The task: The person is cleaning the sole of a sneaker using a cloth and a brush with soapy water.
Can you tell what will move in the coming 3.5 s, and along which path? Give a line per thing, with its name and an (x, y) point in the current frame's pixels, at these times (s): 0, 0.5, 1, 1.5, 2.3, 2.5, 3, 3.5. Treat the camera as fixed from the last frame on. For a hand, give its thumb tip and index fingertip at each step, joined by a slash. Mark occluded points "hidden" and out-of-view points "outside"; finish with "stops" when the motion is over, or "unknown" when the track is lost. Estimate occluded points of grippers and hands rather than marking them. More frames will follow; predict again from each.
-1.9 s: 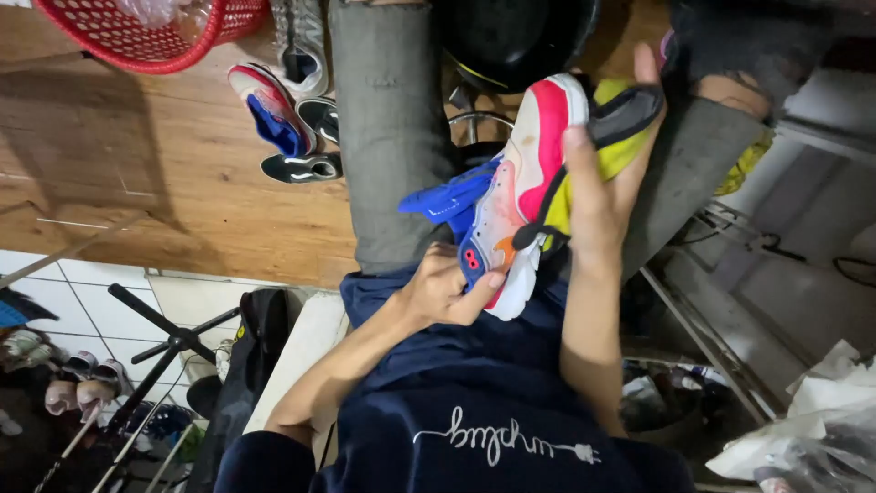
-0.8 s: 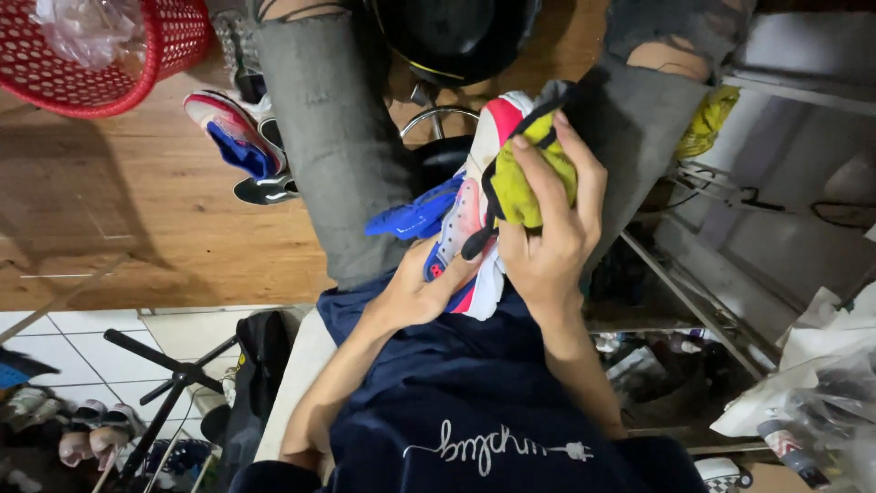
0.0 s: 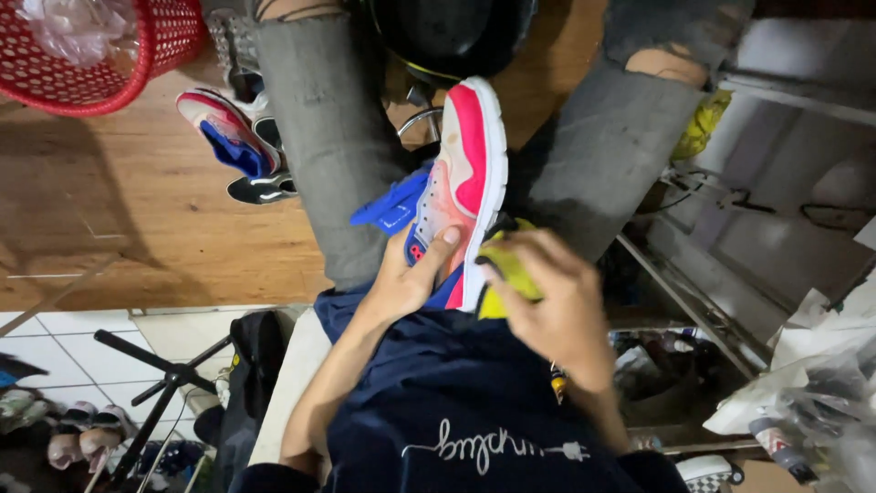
pink, white and blue sneaker: (456, 196) (452, 193) (470, 193) (489, 208) (455, 200) (443, 191) (453, 187) (405, 143)
yellow and grey cloth: (506, 271) (510, 227) (529, 281) (591, 205) (506, 190) (503, 233) (589, 298) (500, 208)
left hand: (458, 233)/(456, 258) (451, 229)/(452, 250) (465, 231)/(475, 226) (475, 258)/(488, 233) (462, 230)/(470, 245) (447, 216)/(460, 221) (444, 218)/(442, 178) (414, 200)/(431, 221)
right hand: (487, 272)/(485, 249) (487, 226)/(480, 203) (488, 316)/(481, 286) (618, 262)/(615, 161) (484, 193)/(488, 166) (467, 243)/(469, 221) (570, 301)/(580, 270) (463, 267)/(475, 209)

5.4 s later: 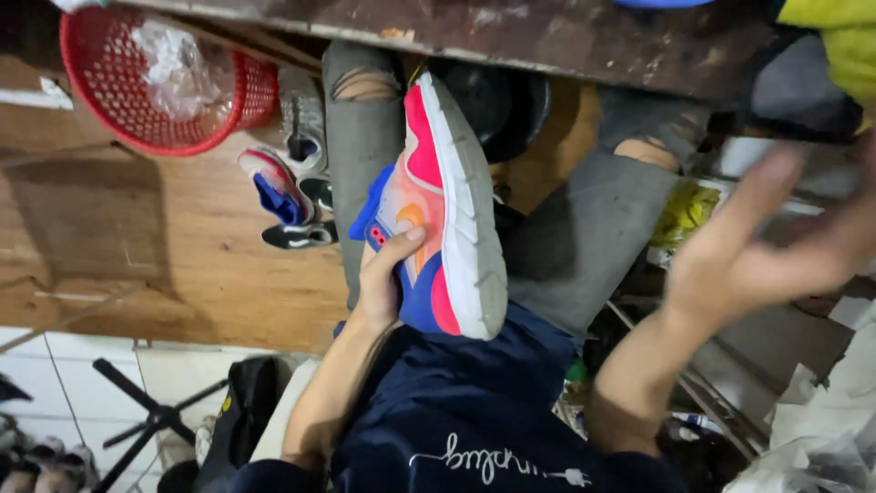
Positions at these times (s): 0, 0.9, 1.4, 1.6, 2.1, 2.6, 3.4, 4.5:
pink, white and blue sneaker: (441, 212) (504, 181) (473, 134) (471, 134) (471, 136) (474, 136) (476, 143) (483, 141)
left hand: (424, 231)/(425, 184) (482, 245)/(470, 239) (494, 139)/(467, 163) (497, 137)/(467, 163) (498, 136)/(471, 162) (499, 137)/(476, 161) (507, 144)/(483, 167) (507, 144)/(481, 170)

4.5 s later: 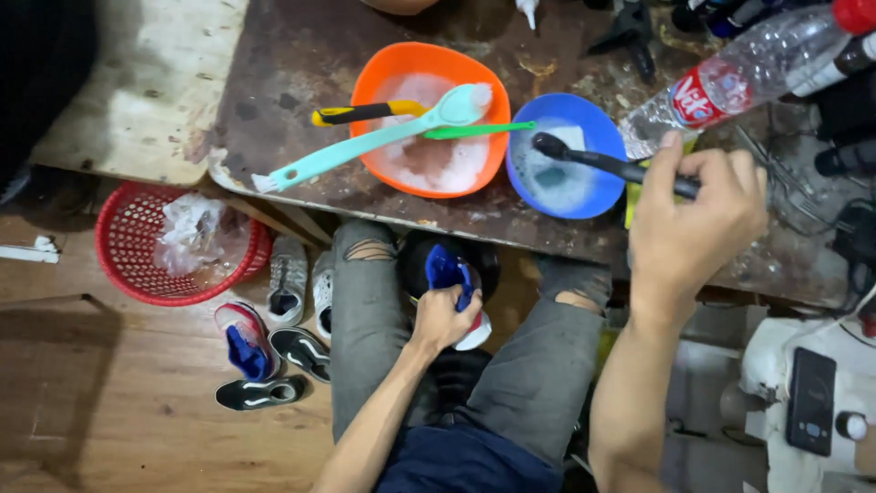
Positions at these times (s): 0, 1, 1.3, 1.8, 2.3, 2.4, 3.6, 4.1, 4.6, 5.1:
black-handled brush: (616, 166) (651, 192) (654, 208) (647, 185) (626, 176) (626, 172) (634, 164) (635, 163) (632, 159) (627, 159)
right hand: (671, 134)/(671, 175) (703, 162)/(691, 201) (708, 187)/(697, 236) (693, 163)/(686, 213) (672, 147)/(671, 196) (668, 141)/(670, 190) (691, 138)/(680, 189) (685, 140)/(678, 185) (683, 137)/(679, 190) (674, 134)/(668, 185)

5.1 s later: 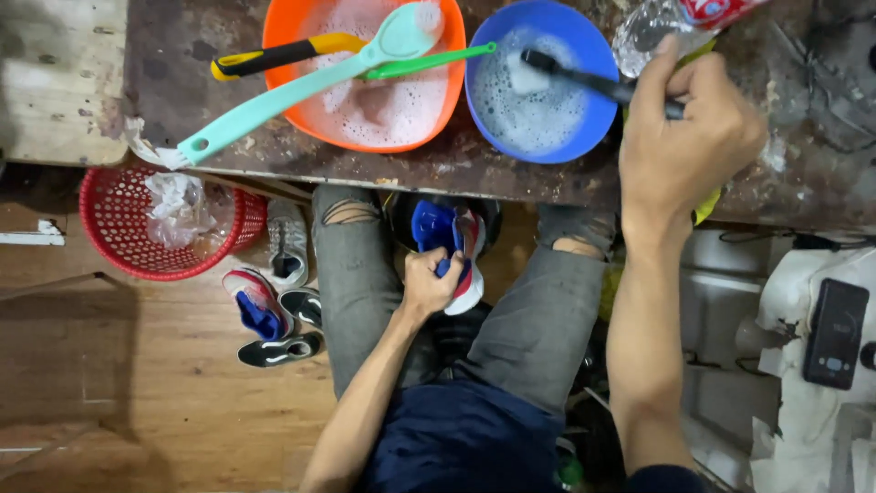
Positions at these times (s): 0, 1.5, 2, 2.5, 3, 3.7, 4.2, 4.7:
pink, white and blue sneaker: (453, 253) (473, 283) (492, 289) (455, 288) (456, 286) (463, 286) stops
black-handled brush: (605, 86) (539, 311) (543, 335) (508, 364) (514, 355) (537, 324) (541, 327) (538, 340)
left hand: (457, 256)/(435, 281) (451, 305)/(420, 331) (444, 312)/(417, 338) (418, 328)/(383, 357) (424, 332)/(388, 359) (426, 323)/(398, 356) (428, 326)/(400, 356) (439, 333)/(406, 363)
right hand: (672, 44)/(665, 114) (567, 263)/(575, 309) (561, 272)/(573, 321) (531, 294)/(547, 342) (549, 293)/(556, 329) (572, 293)/(574, 322) stops

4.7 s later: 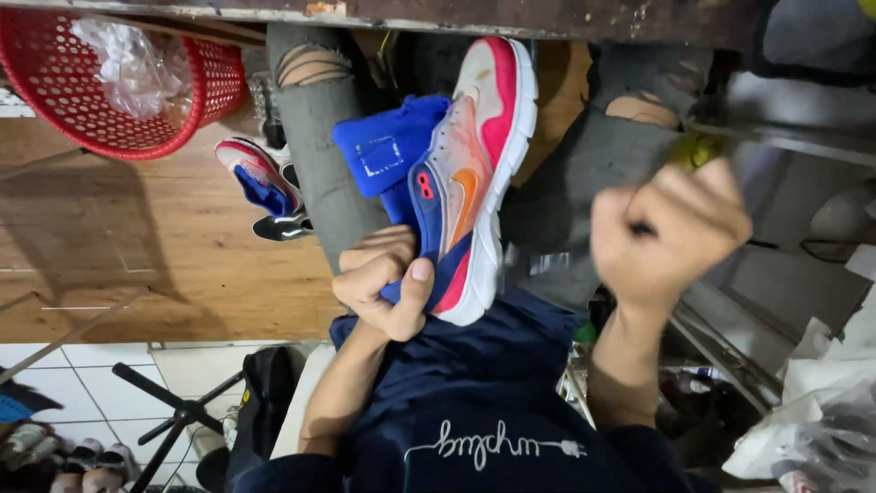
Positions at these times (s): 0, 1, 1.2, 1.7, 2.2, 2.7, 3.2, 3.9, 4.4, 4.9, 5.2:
pink, white and blue sneaker: (468, 185) (522, 206) (564, 223) (591, 234) (606, 237) (615, 244) (622, 245) (623, 252) (610, 248) (607, 241) (604, 245)
black-handled brush: (568, 257) (571, 311) (615, 335) (602, 336) (605, 344) (614, 348) (619, 347) (662, 318) (645, 311) (639, 323) (637, 334)
left hand: (426, 261)/(386, 294) (439, 243)/(401, 269) (485, 249)/(442, 267) (527, 265)/(479, 281) (547, 267)/(500, 287) (559, 279)/(504, 294) (567, 278)/(512, 296) (565, 282)/(511, 299) (551, 273)/(501, 294) (545, 271)/(496, 292) (543, 271)/(497, 292)
right hand: (635, 195)/(629, 241) (654, 238)/(641, 286) (697, 269)/(683, 316) (685, 291)/(684, 335) (711, 303)/(705, 340) (711, 305)/(713, 340) (712, 295)/(712, 340) (739, 301)/(736, 338) (720, 289)/(717, 335) (723, 307)/(717, 348) (714, 313)/(707, 342)

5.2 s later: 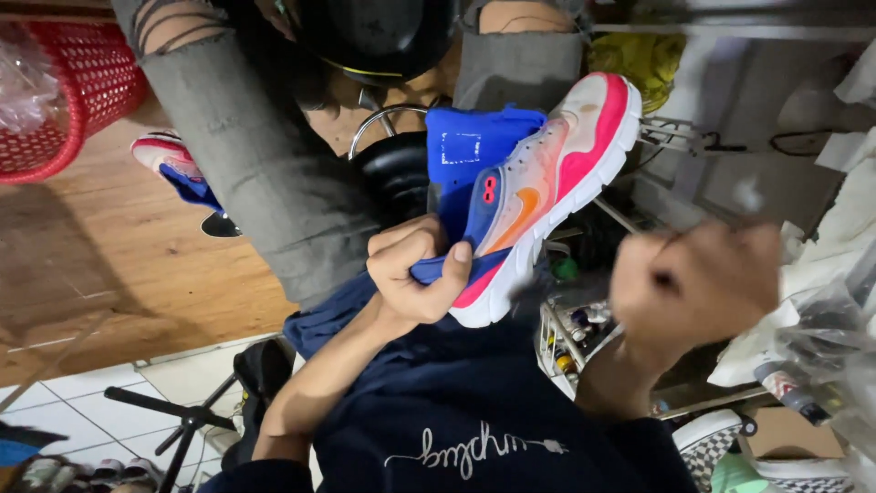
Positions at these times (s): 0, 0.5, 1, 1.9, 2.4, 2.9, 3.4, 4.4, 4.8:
black-handled brush: (586, 289) (588, 273) (592, 273) (560, 300) (569, 287) (587, 263) (588, 250) (657, 204) (621, 209)
left hand: (465, 241)/(421, 272) (464, 243)/(416, 273) (463, 246)/(416, 275) (462, 241)/(417, 270) (464, 244)/(418, 274) (454, 243)/(414, 273) (446, 239)/(411, 267) (436, 226)/(403, 260) (446, 231)/(410, 262)
right hand: (667, 251)/(661, 287) (666, 246)/(655, 276) (664, 239)/(655, 268) (646, 228)/(646, 275) (661, 223)/(661, 269) (665, 186)/(664, 237) (663, 195)/(658, 237) (785, 155)/(740, 211) (738, 151)/(707, 209)

